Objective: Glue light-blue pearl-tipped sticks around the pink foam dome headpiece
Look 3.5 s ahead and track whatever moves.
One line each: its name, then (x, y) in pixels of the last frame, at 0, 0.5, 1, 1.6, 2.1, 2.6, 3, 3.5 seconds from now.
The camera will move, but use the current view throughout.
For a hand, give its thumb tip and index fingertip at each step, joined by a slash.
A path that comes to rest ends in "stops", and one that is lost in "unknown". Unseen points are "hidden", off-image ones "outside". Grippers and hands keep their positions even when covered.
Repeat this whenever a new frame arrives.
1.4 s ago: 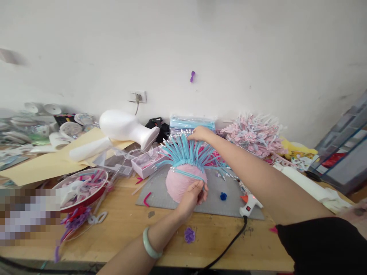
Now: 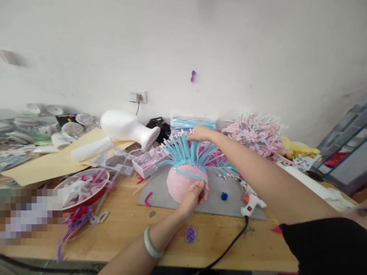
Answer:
light-blue pearl-tipped stick bunch: (189, 174) (190, 174) (189, 174) (219, 191) (216, 174) (217, 194) (223, 183) (223, 178)
left hand: (206, 180)/(207, 190) (207, 180)/(207, 190) (206, 180)/(207, 190) (208, 185)/(205, 197) (203, 179)/(202, 191) (202, 183)/(203, 194) (206, 186)/(204, 198) (211, 188)/(208, 198)
right hand: (188, 139)/(191, 143) (183, 134)/(188, 135) (185, 121)/(191, 132) (206, 184)/(203, 185) (203, 177)/(202, 182) (206, 182)/(203, 184) (207, 182)/(207, 188) (208, 184)/(209, 188)

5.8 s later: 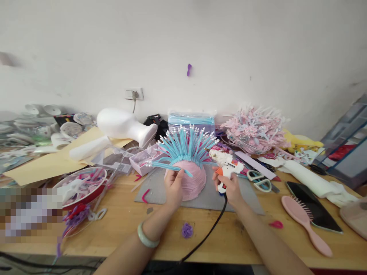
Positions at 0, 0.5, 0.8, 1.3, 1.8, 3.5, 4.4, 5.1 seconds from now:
white hot glue gun: (226, 163) (215, 169) (214, 169) (213, 170) (213, 171) (214, 169) (216, 171) (251, 189)
right hand: (219, 176)/(215, 173) (210, 181)/(210, 185) (209, 180)/(210, 185) (210, 181)/(210, 187) (209, 184)/(210, 187) (210, 182)/(211, 191) (213, 183)/(210, 184) (243, 191)/(248, 206)

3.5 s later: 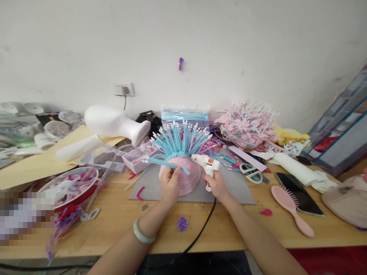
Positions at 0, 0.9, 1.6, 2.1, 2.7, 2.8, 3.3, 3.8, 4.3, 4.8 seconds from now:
white hot glue gun: (208, 163) (209, 165) (243, 181) (245, 186) stops
light-blue pearl-tipped stick bunch: (166, 163) (166, 163) (172, 165) (192, 179) (203, 191) (206, 188) (211, 181) (208, 179) (208, 182) (210, 174)
left hand: (180, 167)/(179, 172) (180, 167)/(178, 172) (183, 169)/(182, 173) (200, 185)/(193, 190) (206, 202)/(202, 204) (207, 198)/(202, 202) (206, 191)/(205, 192) (199, 195)/(204, 194) (203, 185)/(205, 191) (207, 184)/(206, 194)
right hand: (204, 176)/(205, 184) (207, 177)/(204, 178) (235, 183)/(241, 197) (217, 180)/(219, 184) (200, 190)/(204, 191) (202, 186)/(208, 190) (208, 182)/(208, 180) (202, 182)/(204, 183) (203, 181)/(204, 183) (209, 168)/(212, 173)

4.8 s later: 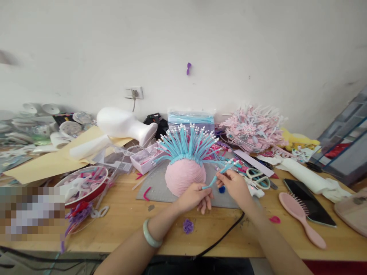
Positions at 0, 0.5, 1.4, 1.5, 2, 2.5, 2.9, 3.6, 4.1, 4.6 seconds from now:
light-blue pearl-tipped stick bunch: (216, 177) (220, 179) (219, 182) (219, 182) (217, 176) (212, 154) (199, 145) stops
left hand: (214, 187)/(211, 197) (215, 189)/(211, 196) (211, 196)/(209, 204) (211, 197)/(208, 206) (210, 194)/(206, 203) (205, 177)/(206, 192) (207, 184)/(207, 195) (208, 184)/(207, 195) (207, 184)/(208, 196) (193, 173)/(195, 165)
right hand: (216, 172)/(218, 177) (213, 180)/(214, 181) (213, 182)/(216, 183) (212, 184)/(216, 183) (212, 179)/(212, 179) (204, 159)/(208, 164) (195, 147)/(201, 153) (194, 147)/(199, 155) (194, 148)/(196, 155) (194, 149)/(195, 154)

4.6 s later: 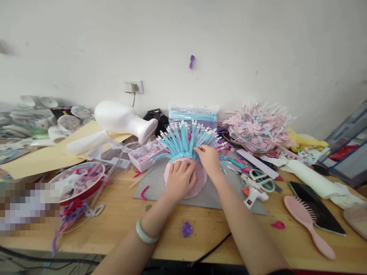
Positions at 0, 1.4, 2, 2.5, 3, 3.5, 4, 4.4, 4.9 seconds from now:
right hand: (195, 148)/(196, 153) (196, 148)/(195, 155) (195, 148)/(195, 154) (195, 148)/(194, 152) (196, 148)/(196, 153) (197, 148)/(196, 155) (196, 148)/(194, 154) (197, 148)/(195, 146) (199, 147)/(198, 148)

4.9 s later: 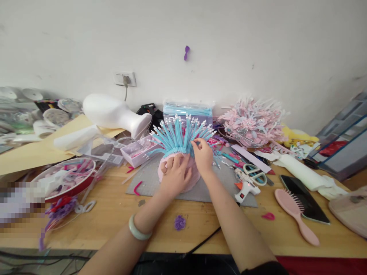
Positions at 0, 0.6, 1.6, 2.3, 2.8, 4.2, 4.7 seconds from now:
right hand: (193, 141)/(192, 142) (193, 142)/(192, 143) (193, 142)/(192, 144) (195, 140)/(196, 139) (194, 131)/(194, 135) (188, 137)/(191, 139) (189, 130)/(193, 132)

